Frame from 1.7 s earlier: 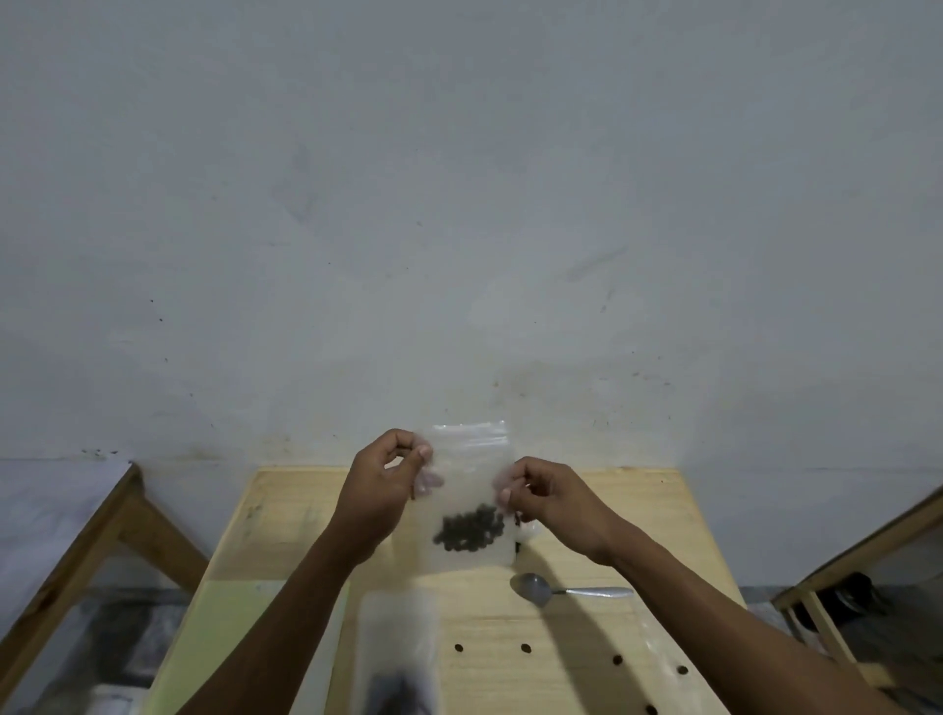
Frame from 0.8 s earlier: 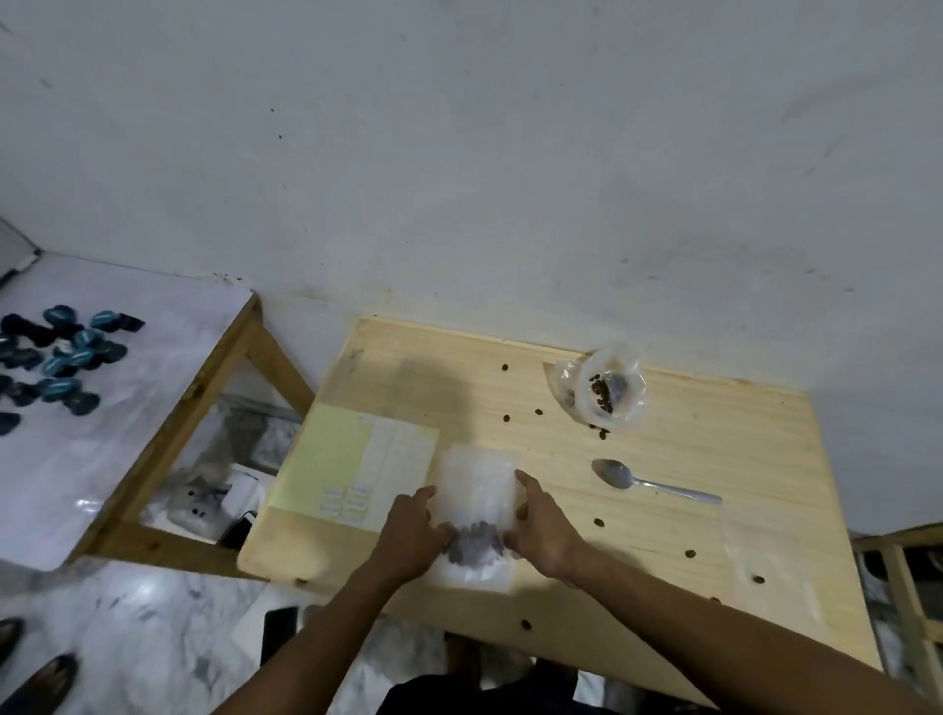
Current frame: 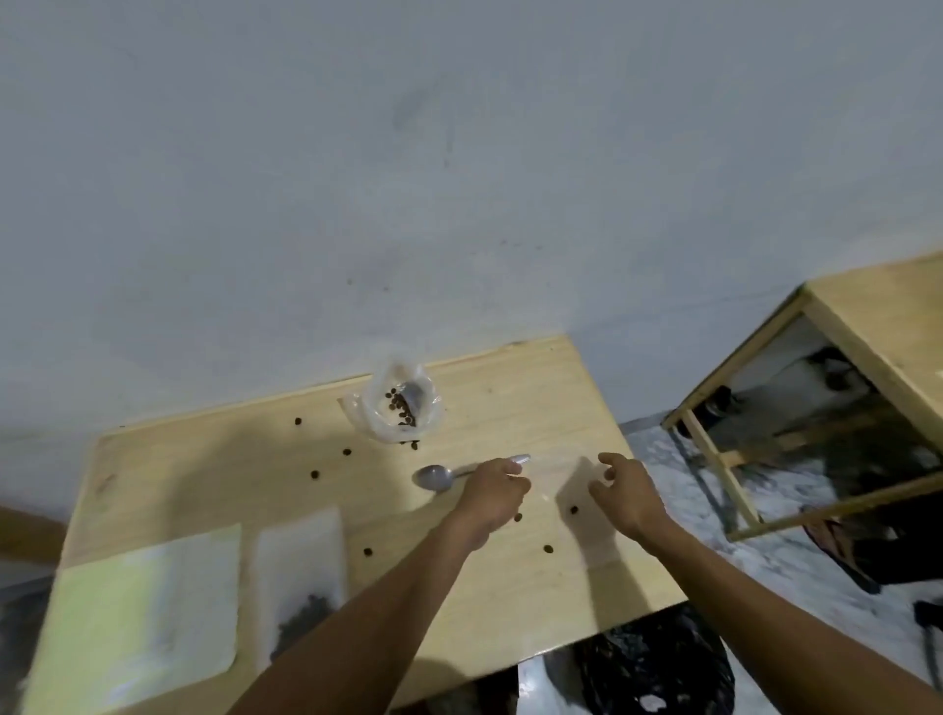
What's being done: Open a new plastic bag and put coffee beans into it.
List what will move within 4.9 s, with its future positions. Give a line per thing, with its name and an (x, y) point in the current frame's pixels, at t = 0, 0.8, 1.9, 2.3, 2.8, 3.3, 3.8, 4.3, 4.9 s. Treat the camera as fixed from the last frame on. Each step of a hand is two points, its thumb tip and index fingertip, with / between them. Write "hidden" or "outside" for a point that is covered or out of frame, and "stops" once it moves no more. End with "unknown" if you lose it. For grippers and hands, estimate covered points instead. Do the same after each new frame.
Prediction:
clear zip bag: (572, 501) (566, 451) (373, 383) (399, 400) (402, 413) (386, 429) (392, 431) (390, 419) (384, 440)
left hand: (526, 489)/(527, 475) (523, 431)/(524, 434) (371, 329)/(362, 318) (392, 354)/(389, 357) (385, 387)/(389, 391) (374, 379)/(385, 395) (382, 426)/(365, 446) (388, 419)/(383, 395) (376, 445)/(362, 436)
right hand: (592, 484)/(604, 458) (589, 444)/(583, 442) (399, 364)/(388, 361) (408, 363)/(419, 377) (416, 375)/(428, 388) (397, 381)/(403, 395) (423, 385)/(431, 398) (430, 378)/(430, 393) (440, 386)/(436, 403)

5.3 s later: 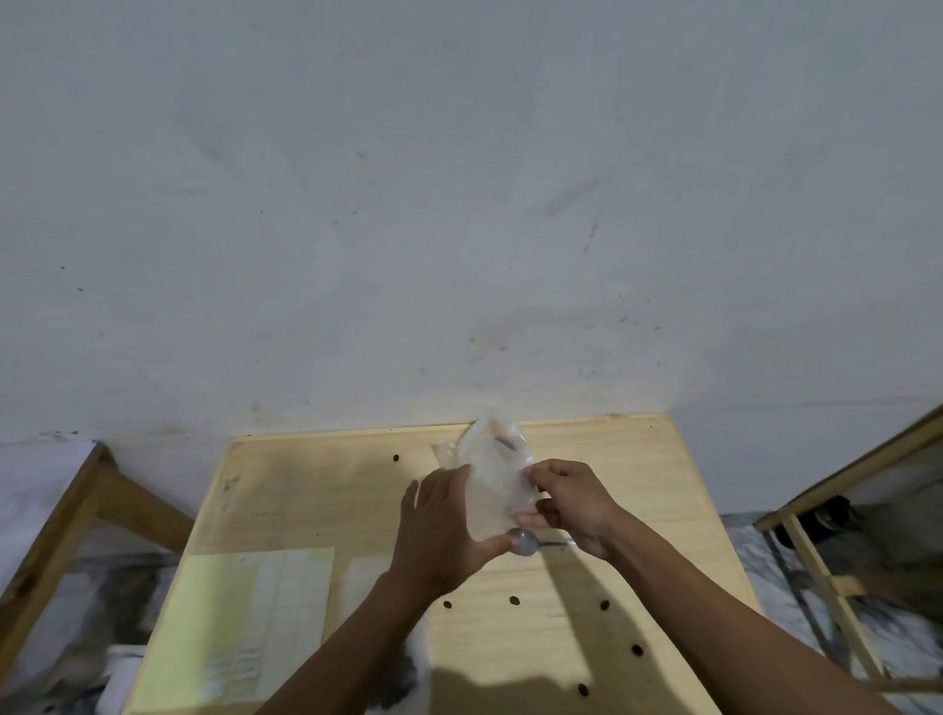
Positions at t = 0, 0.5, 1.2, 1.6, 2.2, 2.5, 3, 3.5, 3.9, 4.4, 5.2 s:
clear zip bag: (497, 492) (450, 476) (473, 488) (476, 488) (488, 467) (486, 459) (493, 494) (488, 489) (498, 495) (500, 493) (487, 494)
metal spoon: (551, 543) (551, 541) (542, 528) (543, 446) (549, 433) (545, 431) (541, 453) (550, 447) (544, 436) (541, 443) (543, 450)
crumpled plastic bag with rolled rim: (494, 442) (494, 442) (494, 442) (494, 442) (494, 442) (494, 442) (494, 442) (513, 432) (509, 435) (506, 434) (502, 439)
left hand: (514, 538)/(472, 473) (469, 503)/(433, 466) (448, 488)/(447, 481) (452, 477)/(452, 473) (496, 512)/(466, 451) (480, 494)/(457, 449) (481, 525)/(478, 479) (474, 514)/(473, 469) (487, 518)/(483, 469) (490, 518)/(483, 467) (482, 520)/(470, 470)
right hand: (523, 478)/(525, 492) (570, 537)/(567, 535) (575, 536)/(570, 535) (519, 454)/(520, 470) (524, 454)/(518, 457) (526, 453)/(514, 457) (564, 462)/(550, 456) (583, 482)/(561, 457) (567, 456)/(553, 439) (570, 478)/(547, 450) (577, 444)/(559, 451)

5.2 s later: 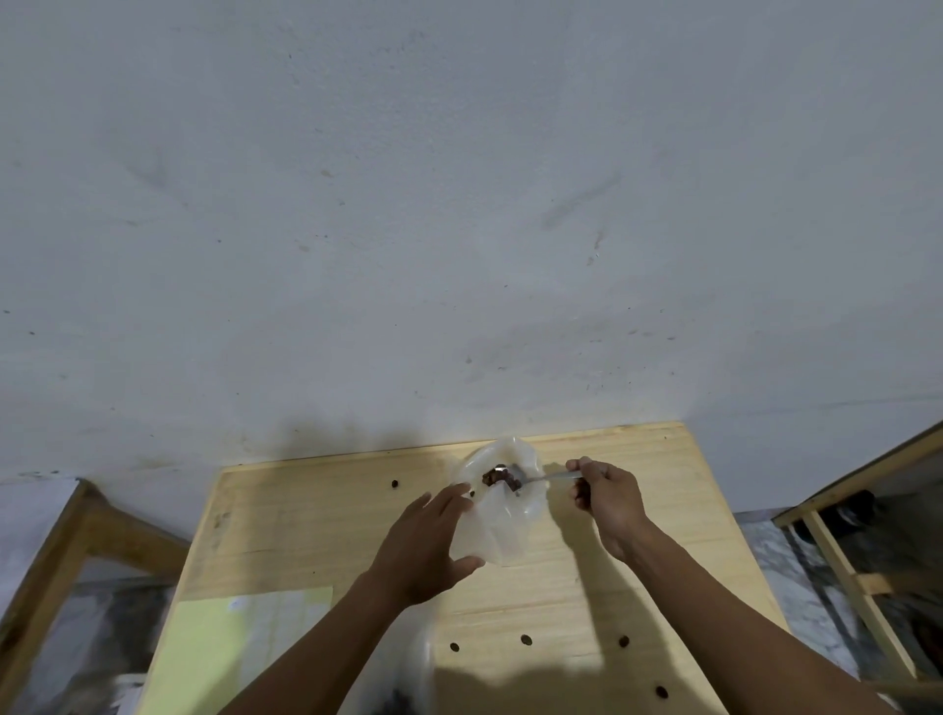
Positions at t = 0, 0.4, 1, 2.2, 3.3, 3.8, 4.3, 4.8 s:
clear zip bag: (491, 528) (490, 502) (490, 521) (502, 532) (497, 523) (489, 513) (495, 539) (495, 564)
metal spoon: (550, 476) (572, 454) (568, 439) (555, 476) (558, 493) (563, 472) (560, 490) (524, 523)
left hand: (487, 558)/(472, 500) (488, 539)/(463, 483) (490, 554)/(473, 493) (489, 558)/(485, 508) (486, 560)/(473, 511) (493, 547)/(473, 505) (492, 577)/(475, 525) (485, 600)/(475, 540)
right hand: (587, 466)/(567, 475) (630, 435)/(607, 445) (611, 425)/(587, 430) (585, 484)/(567, 478) (597, 484)/(574, 491) (611, 446)/(588, 461) (613, 472)/(596, 484) (567, 521)/(545, 523)

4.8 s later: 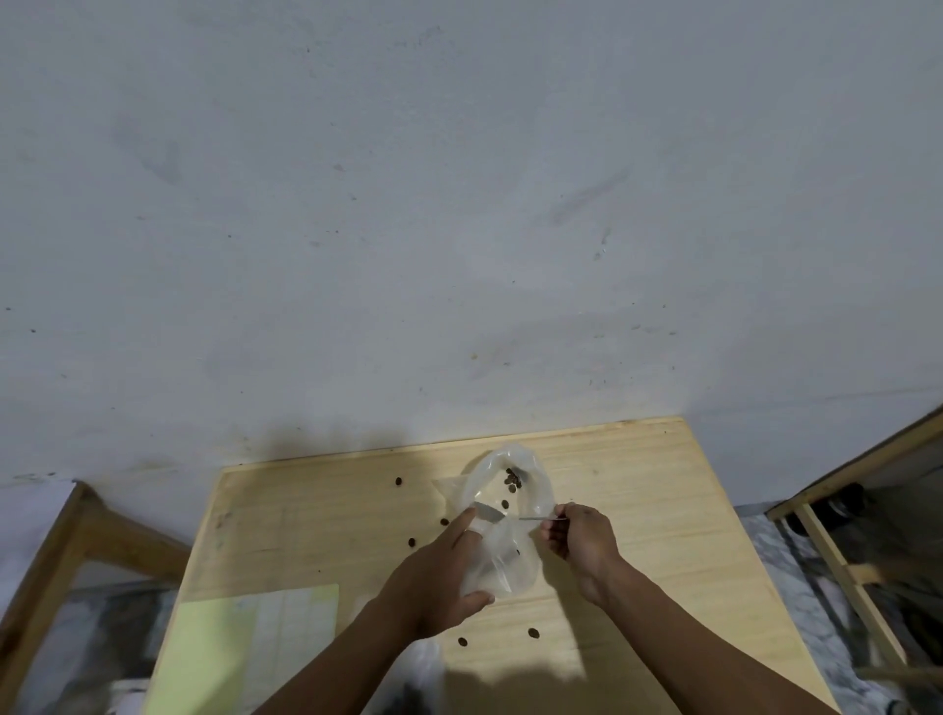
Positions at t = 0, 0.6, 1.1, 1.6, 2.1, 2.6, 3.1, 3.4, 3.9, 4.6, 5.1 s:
clear zip bag: (502, 559) (497, 552) (503, 536) (503, 535) (508, 547) (510, 524) (490, 530) (491, 525) (501, 531) (508, 573) (504, 568)
metal spoon: (530, 517) (548, 477) (556, 458) (551, 467) (554, 492) (564, 460) (549, 496) (582, 484) (570, 498) (540, 494) (542, 486)
crumpled plastic bag with rolled rim: (505, 481) (506, 469) (508, 450) (509, 460) (514, 478) (515, 454) (493, 475) (493, 475) (493, 475) (498, 487) (497, 483)
left hand: (494, 595)/(482, 535) (491, 588)/(478, 534) (501, 573)/(483, 529) (503, 570)/(481, 514) (508, 581)/(486, 520) (514, 560)/(482, 485) (500, 557)/(472, 507) (498, 560)/(473, 520) (503, 565)/(482, 516) (500, 606)/(486, 537) (499, 598)/(484, 528)
right hand: (573, 516)/(551, 517) (586, 496)/(574, 485) (589, 469)/(576, 464) (586, 479)/(571, 473) (588, 507)/(574, 495) (594, 478)/(579, 463) (595, 488)/(569, 495) (645, 466)/(613, 478) (619, 467)/(597, 491) (567, 505)/(563, 494) (563, 498)/(552, 490)

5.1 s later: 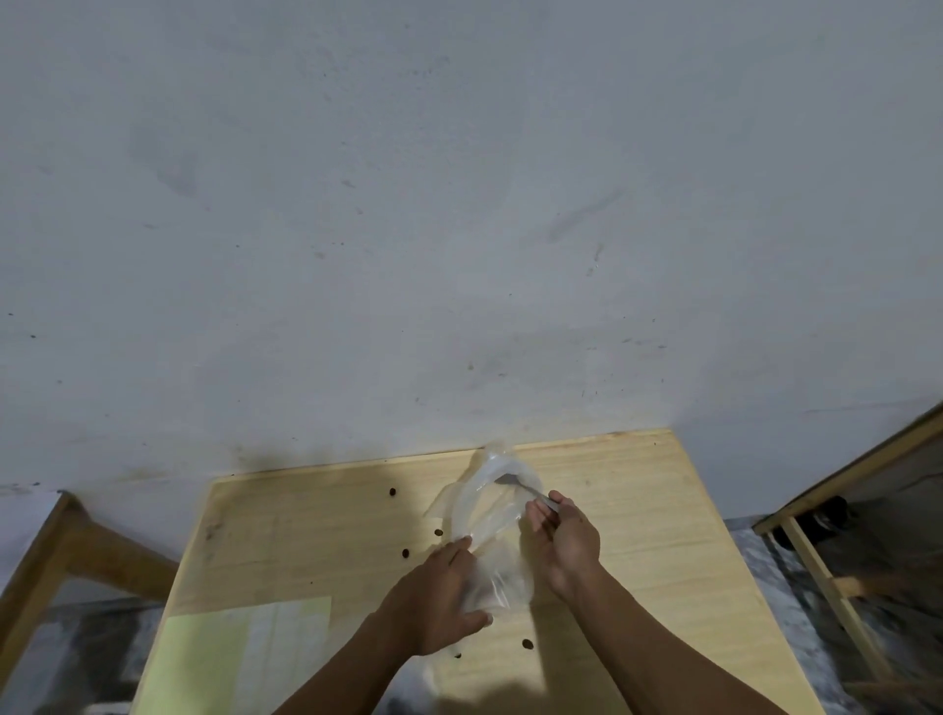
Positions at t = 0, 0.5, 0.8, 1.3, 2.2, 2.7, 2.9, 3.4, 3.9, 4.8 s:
clear zip bag: (498, 578) (483, 536) (484, 532) (477, 535) (482, 530) (507, 535) (498, 521) (486, 532) (463, 533) (496, 548)
metal spoon: (536, 495) (554, 506) (575, 492) (573, 481) (565, 582) stops
left hand: (494, 609)/(478, 538) (490, 573)/(469, 522) (491, 570)/(465, 514) (491, 573)/(463, 546) (502, 569)/(456, 524) (470, 524)/(478, 522) (446, 504)/(453, 523) (459, 482)/(460, 488) (437, 482)/(436, 497) (466, 486)/(473, 497)
right hand: (556, 508)/(545, 500) (601, 492)/(573, 505) (644, 470)/(612, 487) (639, 467)/(611, 477) (564, 524)/(557, 534) (538, 486)/(529, 497) (549, 471)/(537, 482) (520, 483)/(515, 474) (460, 487)/(477, 490) (514, 477)/(522, 486)

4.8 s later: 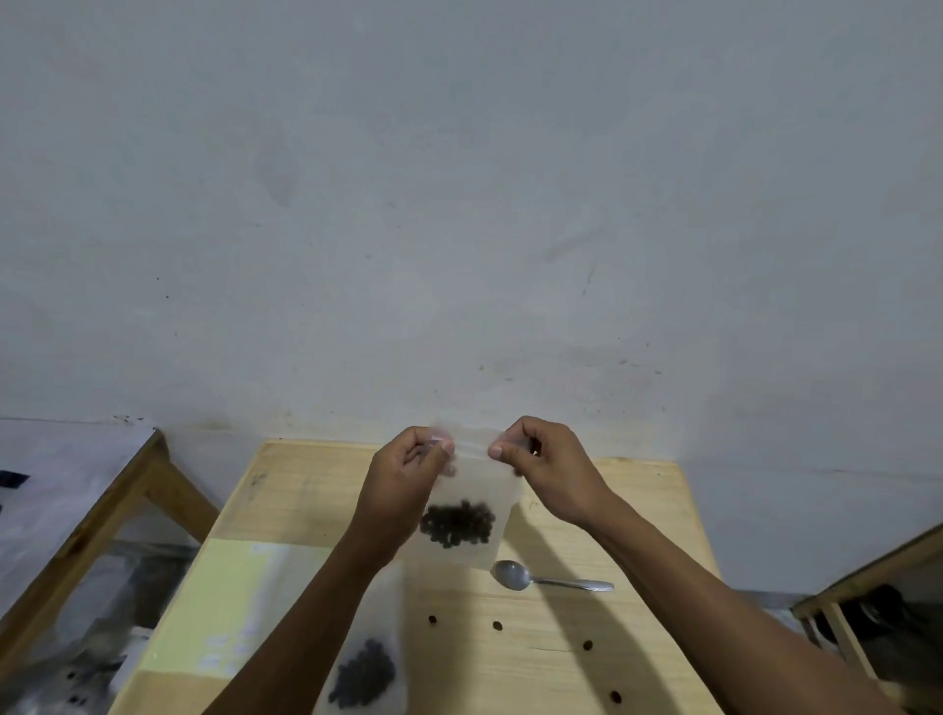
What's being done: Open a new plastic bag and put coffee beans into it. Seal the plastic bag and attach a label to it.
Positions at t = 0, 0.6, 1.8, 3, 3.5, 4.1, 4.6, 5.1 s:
clear zip bag: (464, 498) (316, 500) (100, 589) (197, 516) (213, 519) (318, 498) (326, 489) (326, 489)
small white label sticker: hidden hidden (217, 563) (197, 485) (220, 484) (325, 471) (331, 461) (331, 461)
left hand: (447, 443)/(452, 454) (283, 467)/(295, 471) (65, 554)/(81, 562) (182, 474)/(194, 485) (187, 478)/(199, 487) (290, 508)/(287, 486) (292, 503)/(289, 498) (309, 602)/(305, 608)
right hand: (489, 446)/(495, 454) (343, 448)/(346, 459) (211, 552)/(206, 562) (194, 476)/(212, 452) (209, 517)/(229, 493) (313, 507)/(353, 476) (348, 505)/(371, 484) (373, 589)/(394, 580)

